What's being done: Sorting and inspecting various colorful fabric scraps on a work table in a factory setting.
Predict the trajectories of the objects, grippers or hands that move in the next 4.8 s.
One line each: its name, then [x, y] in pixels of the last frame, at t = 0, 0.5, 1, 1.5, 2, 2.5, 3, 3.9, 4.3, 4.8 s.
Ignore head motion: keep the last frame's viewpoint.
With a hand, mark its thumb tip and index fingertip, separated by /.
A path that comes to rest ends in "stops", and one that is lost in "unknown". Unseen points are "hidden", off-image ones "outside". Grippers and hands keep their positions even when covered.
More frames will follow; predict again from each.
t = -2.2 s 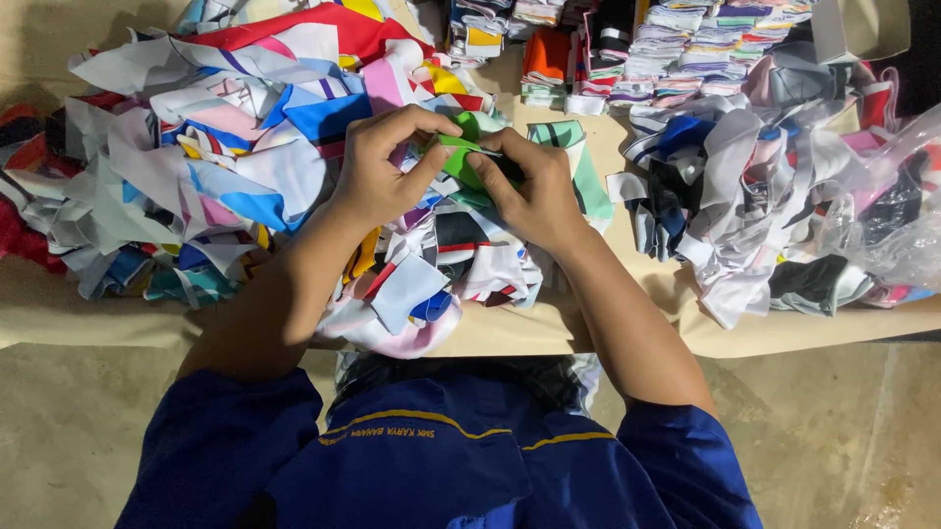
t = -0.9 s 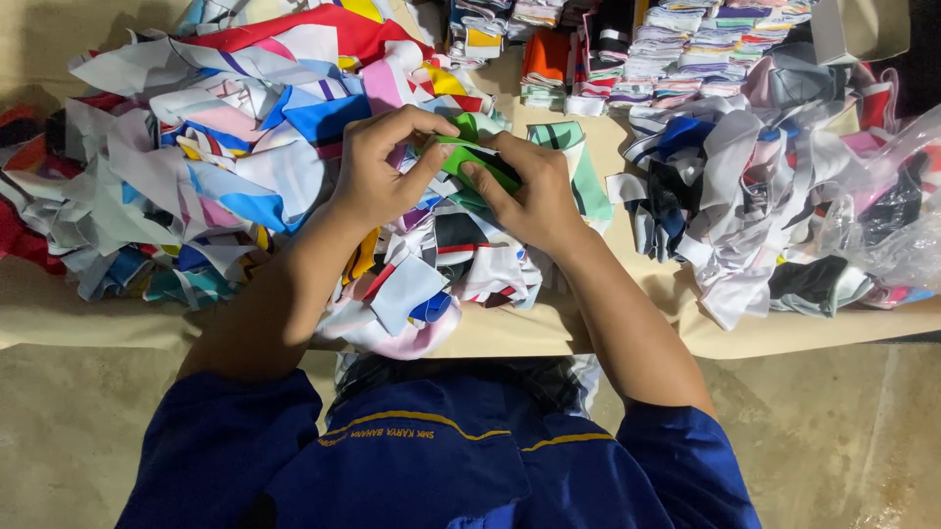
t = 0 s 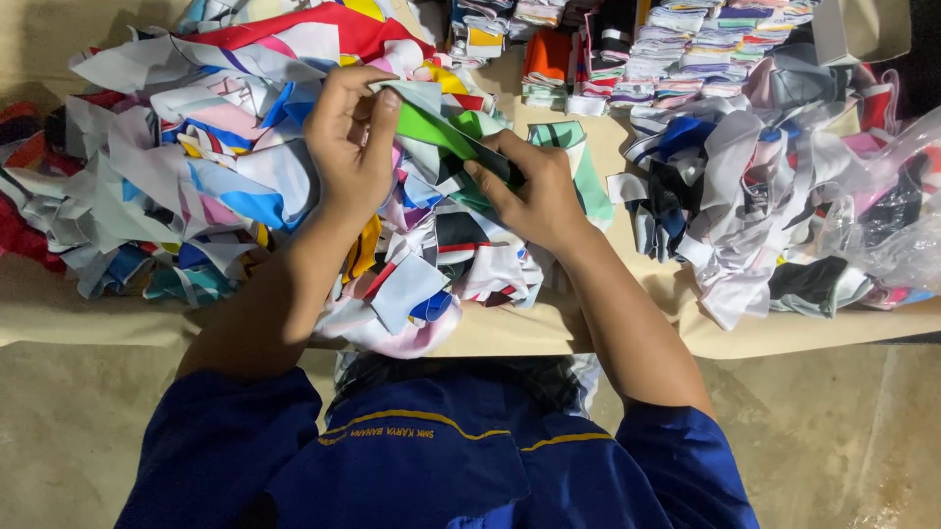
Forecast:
green and black fabric strips: [448, 137] [463, 150] [465, 154] [471, 156] stops
left hand: [394, 94]/[393, 82] [435, 129]/[440, 120] [443, 137]/[447, 129] [447, 138]/[451, 130] [447, 138]/[451, 130] [447, 138]/[451, 130] [447, 138]/[451, 130] [457, 153]/[462, 130] [459, 155]/[462, 124] [443, 130]/[468, 118]
right hand: [470, 165]/[479, 159] [475, 165]/[480, 152] [481, 156]/[479, 144] [472, 168]/[477, 159] [475, 163]/[483, 163] [474, 164]/[476, 154] [475, 163]/[479, 157] [479, 158]/[486, 164] [481, 157]/[476, 149] [485, 156]/[499, 186]

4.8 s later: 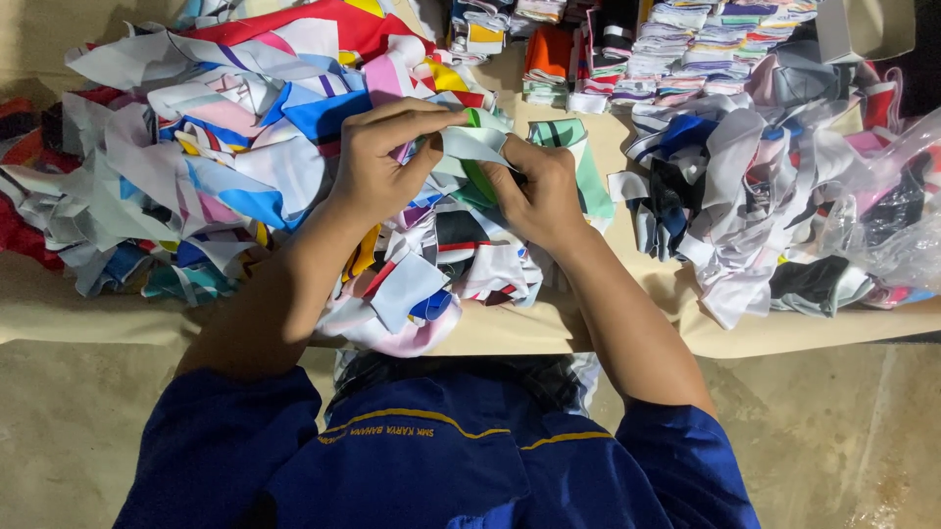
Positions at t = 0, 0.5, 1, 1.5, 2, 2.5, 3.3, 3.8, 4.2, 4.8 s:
green and black fabric strips: [475, 159] [474, 156] [473, 162] [470, 152] [466, 157] [460, 139] [463, 152] stops
left hand: [443, 127]/[468, 115] [447, 139]/[453, 117] [452, 140]/[453, 125] [451, 131]/[450, 122] [456, 141]/[457, 132] [431, 110]/[427, 88] [461, 158]/[485, 117] [447, 128]/[453, 123] [458, 135]/[464, 129] [462, 143]/[465, 135]
right hand: [486, 153]/[500, 184] [480, 156]/[493, 179] [471, 159]/[507, 184] [471, 157]/[513, 177] [465, 166]/[469, 151] [471, 161]/[492, 174] [466, 169]/[489, 187] [476, 155]/[483, 144] [474, 159]/[479, 149] [473, 159]/[478, 151]

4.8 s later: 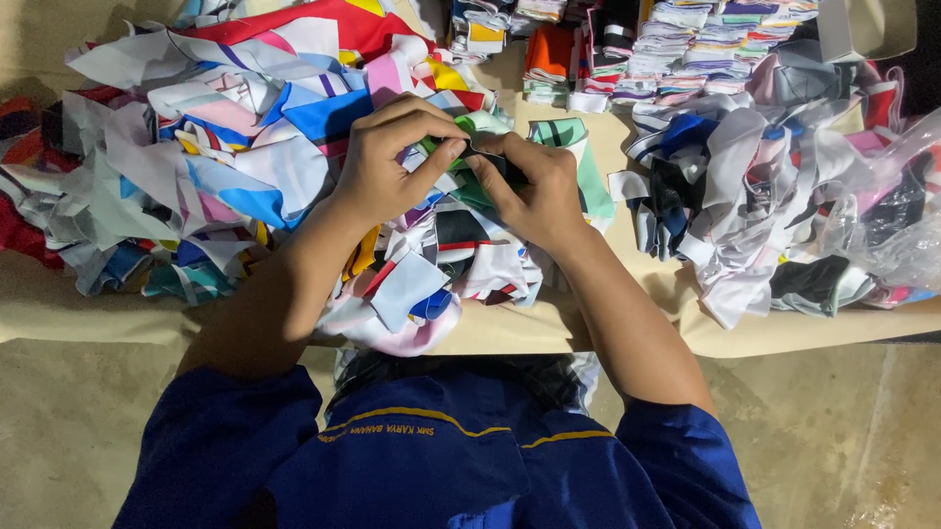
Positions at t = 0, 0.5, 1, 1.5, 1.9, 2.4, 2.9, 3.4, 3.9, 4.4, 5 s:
left hand: [463, 143]/[466, 135] [464, 143]/[469, 127] [459, 138]/[458, 129] [462, 150]/[472, 114] [440, 119]/[451, 107] [442, 129]/[451, 123] [458, 152]/[474, 134] [457, 141]/[463, 136] [465, 151]/[480, 113] [451, 141]/[467, 126] [461, 152]/[473, 145]
right hand: [474, 158]/[479, 150] [476, 156]/[481, 148] [477, 155]/[495, 167] [476, 154]/[496, 166] [481, 151]/[492, 155] [474, 160]/[481, 152] [471, 165]/[480, 159] [473, 165]/[479, 155] [473, 166]/[478, 158] [479, 156]/[479, 145] [472, 153]/[471, 152]

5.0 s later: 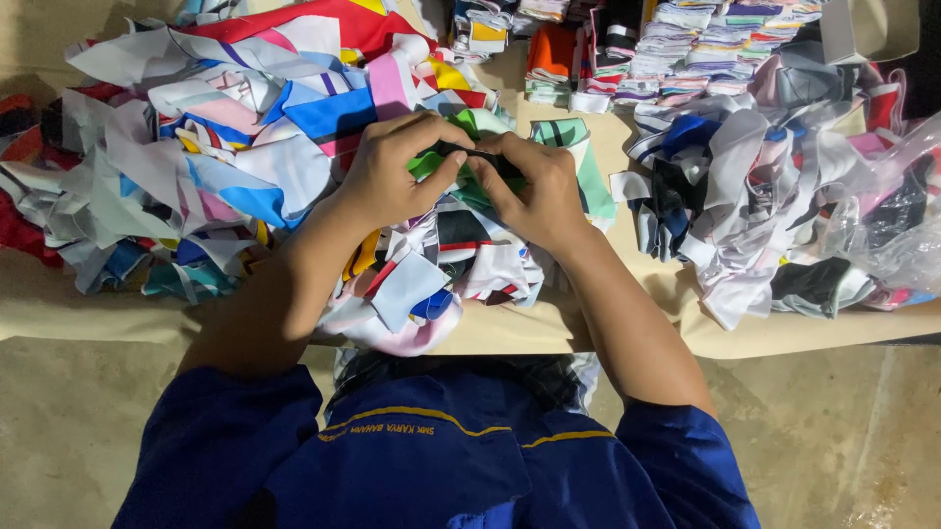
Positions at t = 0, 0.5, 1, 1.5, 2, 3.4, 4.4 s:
green and black fabric strips: [468, 160] [463, 142] [463, 163] [470, 162] [469, 157] stops
left hand: [463, 152]/[474, 145] [446, 124]/[450, 118] [449, 133]/[460, 128] [444, 122]/[458, 122] [447, 123]/[456, 117] [423, 118]/[437, 119] [448, 129]/[457, 120]
right hand: [474, 153]/[473, 152] [483, 154]/[495, 161] [483, 156]/[481, 153] [486, 152]/[489, 148] [483, 145]/[484, 145] [492, 131]/[490, 131] [477, 154]/[482, 151]

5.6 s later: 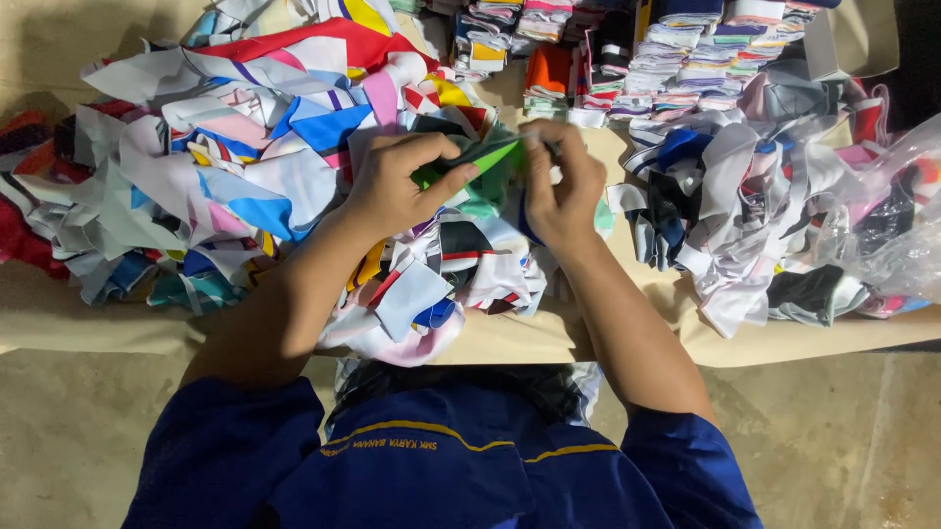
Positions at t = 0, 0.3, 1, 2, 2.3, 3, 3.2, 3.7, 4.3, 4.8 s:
green and black fabric strips: [482, 162] [486, 161] [479, 167] [484, 156] [487, 153] [464, 157] [482, 187] [518, 174] [473, 166] [473, 161]
left hand: [477, 162]/[457, 166] [479, 159]/[459, 171] [483, 168]/[469, 167] [481, 161]/[465, 165] [476, 155]/[461, 161] [472, 154]/[460, 150] [493, 184]/[493, 185] [566, 131]/[566, 140] [426, 138]/[421, 151] [313, 286]/[299, 253]
right hand: [535, 134]/[521, 128] [546, 128]/[534, 124] [521, 140]/[510, 146] [536, 124]/[525, 135] [542, 122]/[534, 131] [589, 177]/[579, 139] [559, 225]/[597, 228] [521, 172]/[530, 186] [511, 174]/[519, 173] [520, 165]/[520, 162]

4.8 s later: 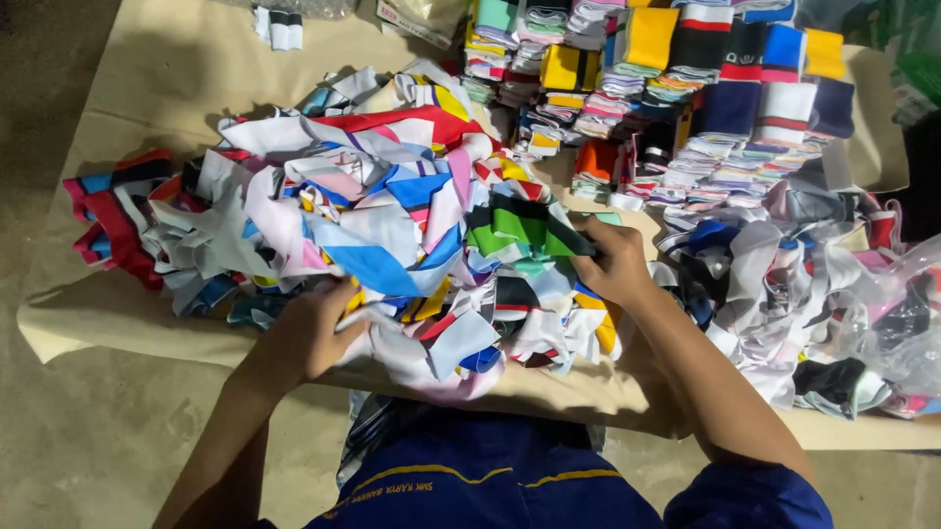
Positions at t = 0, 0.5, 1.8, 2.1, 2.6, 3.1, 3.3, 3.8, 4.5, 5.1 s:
green and black fabric strips: [526, 231] [546, 228] [611, 215] [589, 189] [526, 238] [528, 243] [528, 245] [535, 249] [545, 243] [535, 244]
yellow fabric strip with purple stripes: [419, 306] [437, 265] [435, 191] stops
left hand: [372, 324]/[363, 293] [481, 336]/[512, 298] [531, 269]/[513, 280] [534, 261]/[517, 277] [536, 225]/[506, 253] [535, 233]/[502, 254] [536, 227]/[500, 251] [545, 233]/[504, 246] [550, 224]/[512, 245] [542, 235]/[511, 252]
right hand: [568, 239]/[568, 236] [589, 232]/[592, 228] [648, 218]/[636, 226] [606, 202]/[594, 199] [533, 225]/[518, 245] [541, 226]/[523, 237] [540, 223]/[525, 239] [546, 231]/[530, 243] [556, 227]/[540, 239] [541, 225]/[530, 239]

